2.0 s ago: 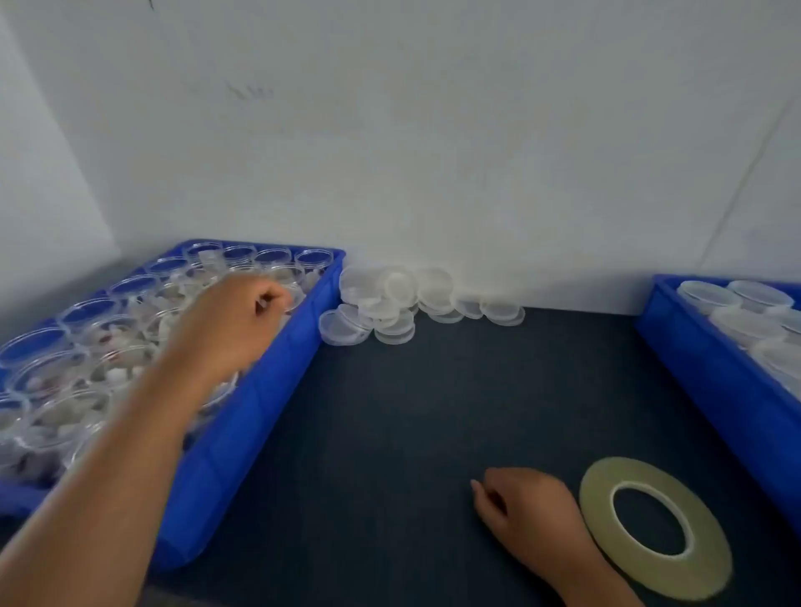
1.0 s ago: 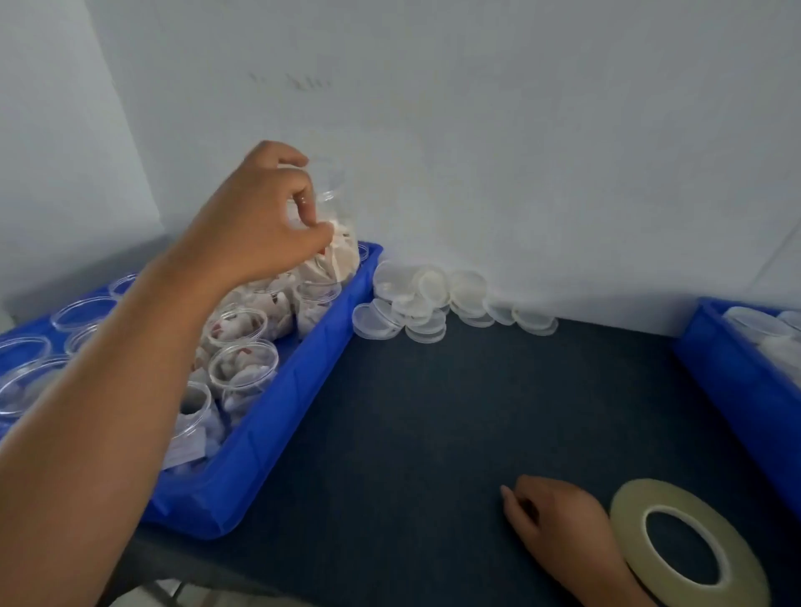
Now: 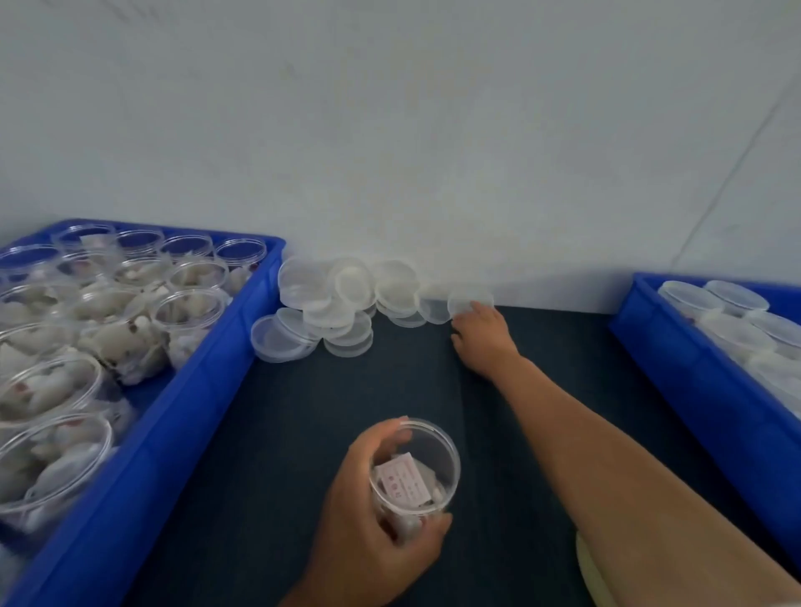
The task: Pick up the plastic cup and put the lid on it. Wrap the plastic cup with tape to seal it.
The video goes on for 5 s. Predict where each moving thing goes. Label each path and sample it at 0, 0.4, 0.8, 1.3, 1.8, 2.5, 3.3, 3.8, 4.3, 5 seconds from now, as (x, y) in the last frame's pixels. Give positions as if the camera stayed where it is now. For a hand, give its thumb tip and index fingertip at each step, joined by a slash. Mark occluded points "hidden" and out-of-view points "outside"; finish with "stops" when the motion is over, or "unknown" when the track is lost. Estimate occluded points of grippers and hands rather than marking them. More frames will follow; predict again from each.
clear plastic cup of tea bags: (413, 482) (438, 511) (467, 597) (464, 582) outside outside outside outside stops
round translucent plastic lid: (471, 302) (506, 363) (518, 536) (459, 521) outside outside outside outside stops
yellowish tape roll: (593, 569) (593, 569) (593, 569) (593, 569) (593, 569) (593, 569) (593, 569) (637, 572) (610, 576) outside
left hand: (436, 515)/(398, 427) (475, 583)/(421, 439) (569, 592)/(493, 383) (492, 544)/(463, 420) outside/(518, 541) outside/(532, 558) outside/(455, 469) outside/(470, 474) outside/(623, 602) outside
right hand: (461, 336)/(460, 337) (532, 375)/(533, 339) (530, 514)/(503, 472) (399, 580)/(453, 490) outside/(437, 499) outside/(474, 605) outside/(650, 567) outside outside outside

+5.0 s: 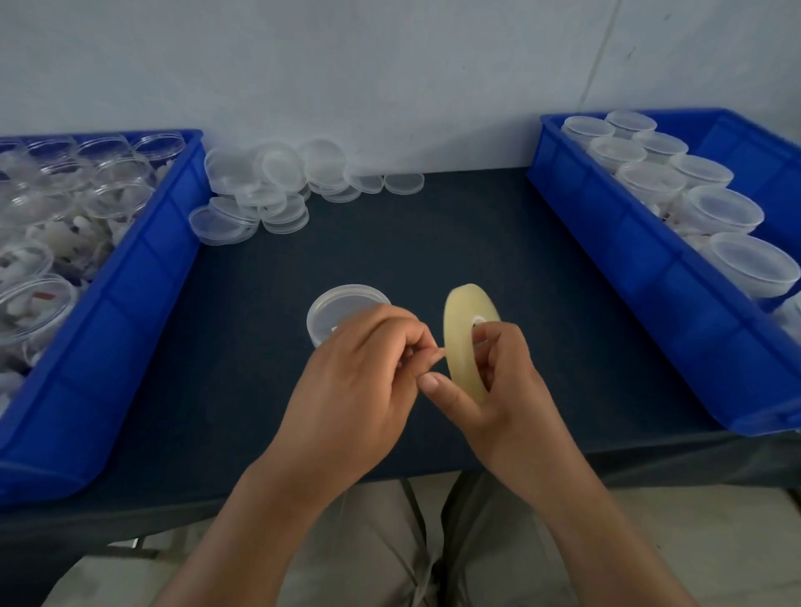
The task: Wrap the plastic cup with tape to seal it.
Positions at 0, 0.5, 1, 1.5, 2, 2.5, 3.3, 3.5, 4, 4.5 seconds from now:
clear plastic cup of tea bags: (343, 333) (343, 333) (343, 333) (344, 361) (343, 346) (350, 365) (338, 393) (339, 394) (339, 394) (333, 398)
round translucent plastic lid: (348, 314) (348, 314) (348, 314) (345, 325) (345, 304) (354, 310) (344, 331) (343, 331) (341, 332) (334, 335)
yellowish tape roll: (472, 340) (470, 351) (450, 366) (435, 384) (410, 333) (439, 355) (453, 365) (450, 374) (438, 382) (436, 385)
left hand: (428, 339)/(419, 353) (440, 369)/(429, 314) (432, 358)/(432, 362) (362, 392)/(360, 390) (343, 340)/(338, 345) (380, 358)/(332, 302) (384, 353)/(345, 318) (388, 353)/(341, 315) (378, 343)/(336, 315) (363, 337)/(330, 320)
right hand: (422, 384)/(466, 350) (398, 419)/(435, 297) (397, 421)/(407, 339) (394, 430)/(380, 410) (380, 358)/(386, 347) (398, 331)/(398, 348) (402, 317)/(400, 337) (392, 320)/(395, 343) (395, 322)/(398, 346) (383, 330)/(387, 352)

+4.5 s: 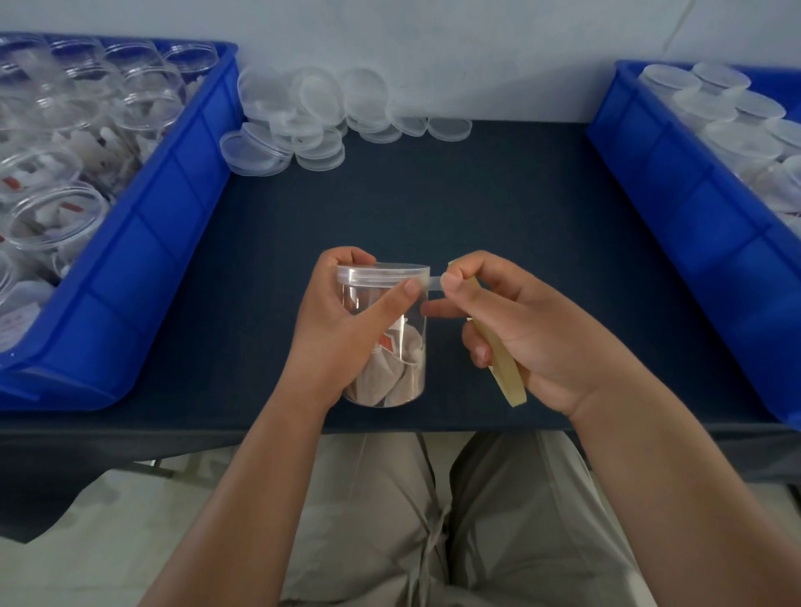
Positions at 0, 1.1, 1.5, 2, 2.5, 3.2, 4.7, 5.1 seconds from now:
clear plastic cup of tea bags: (384, 338) (383, 352) (373, 345) (379, 366) (377, 354) (412, 354) (384, 357) (367, 386)
round translucent plastic lid: (383, 274) (397, 280) (383, 276) (395, 292) (384, 289) (411, 282) (384, 286) (369, 306)
yellowish tape roll: (493, 338) (513, 342) (516, 344) (506, 329) (497, 316) (501, 298) (493, 314) (465, 307)
left hand: (415, 279)/(377, 258) (384, 263)/(404, 263) (413, 266)/(384, 246) (387, 272)/(415, 294) (420, 293)/(382, 245) (388, 267)/(393, 263) (418, 295)/(382, 233) (379, 305)/(399, 282)
right hand: (438, 274)/(442, 298) (435, 284)/(431, 306) (429, 315)/(428, 292) (455, 303)/(432, 314) (438, 305)/(428, 311) (464, 277)/(446, 298) (440, 297)/(430, 319) (429, 323)/(418, 340)

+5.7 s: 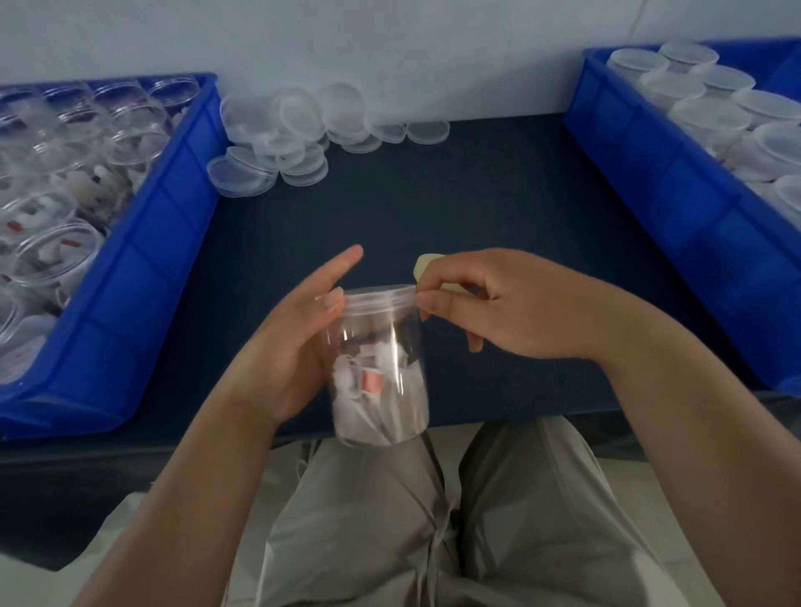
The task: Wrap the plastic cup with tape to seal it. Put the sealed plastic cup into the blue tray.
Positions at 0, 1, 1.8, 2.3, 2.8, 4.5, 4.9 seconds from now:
clear plastic cup of tea bags: (377, 369) (336, 341) (371, 352) (392, 383) (473, 365) (746, 81) (746, 81)
round translucent plastic lid: (370, 299) (318, 273) (353, 280) (393, 308) (485, 306) (751, 61) (751, 61)
yellowish tape roll: (447, 280) (515, 277) (487, 292) stops
left hand: (352, 294)/(366, 260) (342, 284)/(306, 213) (370, 270)/(342, 226) (419, 314)/(394, 247) (446, 173)/(444, 160) (299, 302)/(309, 302) outside
right hand: (419, 294)/(418, 319) (459, 300)/(458, 301) (433, 297)/(424, 278) (426, 313)/(398, 276) (551, 308)/(518, 238) outside (427, 290)/(403, 283)

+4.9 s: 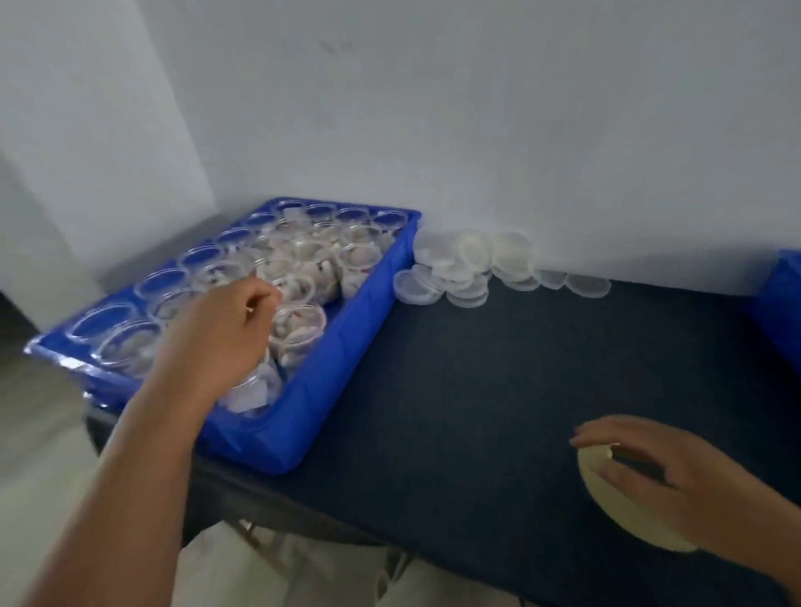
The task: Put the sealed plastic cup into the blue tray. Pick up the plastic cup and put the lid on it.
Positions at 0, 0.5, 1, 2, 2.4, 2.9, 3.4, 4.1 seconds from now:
clear plastic cup of tea bags: (299, 335) (301, 332) (416, 314) (524, 436) (526, 433) (544, 417) (540, 450) (538, 502)
round translucent plastic lid: (588, 285) (588, 285) (588, 285) (591, 285) (594, 345) (594, 375) (530, 420) (528, 446)
left hand: (277, 292)/(285, 302) (306, 351)/(300, 347) (432, 302)/(379, 292) (564, 477)/(526, 448) (559, 471)/(506, 448) (608, 452)/(535, 304) (575, 490)/(567, 360) (604, 503)/(526, 440)
right hand: (602, 466)/(569, 444) (573, 477)/(564, 475) (613, 518)/(619, 474) (580, 296)/(584, 293) (567, 331)/(578, 306) (631, 313)/(564, 329) (504, 525)/(540, 416) (489, 535)/(520, 449)

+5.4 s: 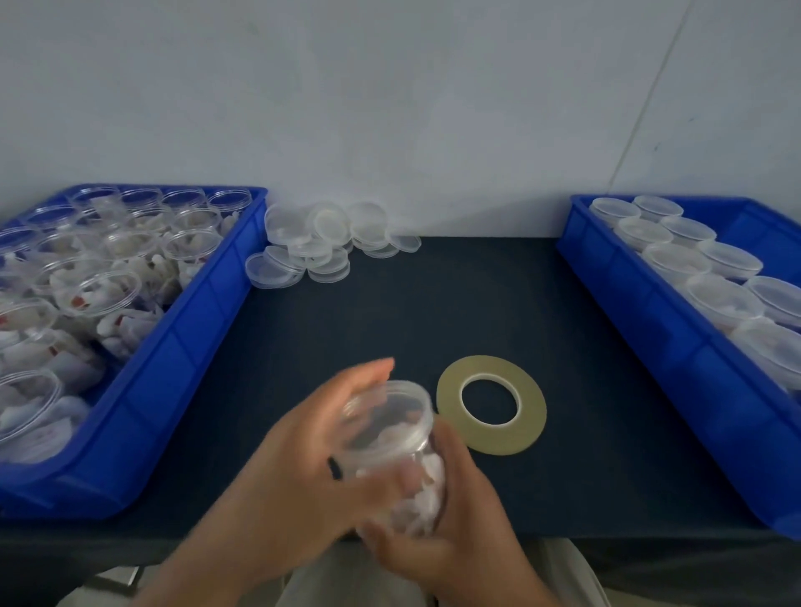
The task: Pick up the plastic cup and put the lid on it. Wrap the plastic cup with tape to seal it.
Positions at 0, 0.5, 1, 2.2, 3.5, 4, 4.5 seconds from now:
yellowish tape roll: (491, 403) (491, 403) (491, 403) (488, 423) (469, 409) (450, 412) (456, 413)
clear plastic cup of tea bags: (398, 466) (381, 490) (389, 458) (381, 411) (387, 436) (382, 462) (382, 468)
round translucent plastic lid: (382, 423) (366, 441) (366, 422) (376, 388) (385, 386) (387, 401) (391, 405)
left hand: (432, 500)/(406, 366) (417, 514)/(376, 384) (398, 453)/(393, 377) (451, 392)/(454, 384) (410, 406)/(363, 355) (383, 383)/(382, 383) (439, 424)/(385, 380)
right hand: (369, 520)/(386, 417) (354, 554)/(382, 438) (380, 524)/(387, 405) (470, 462)/(485, 453) (453, 416)/(441, 431) (435, 405)/(439, 438) (430, 408)/(435, 441)

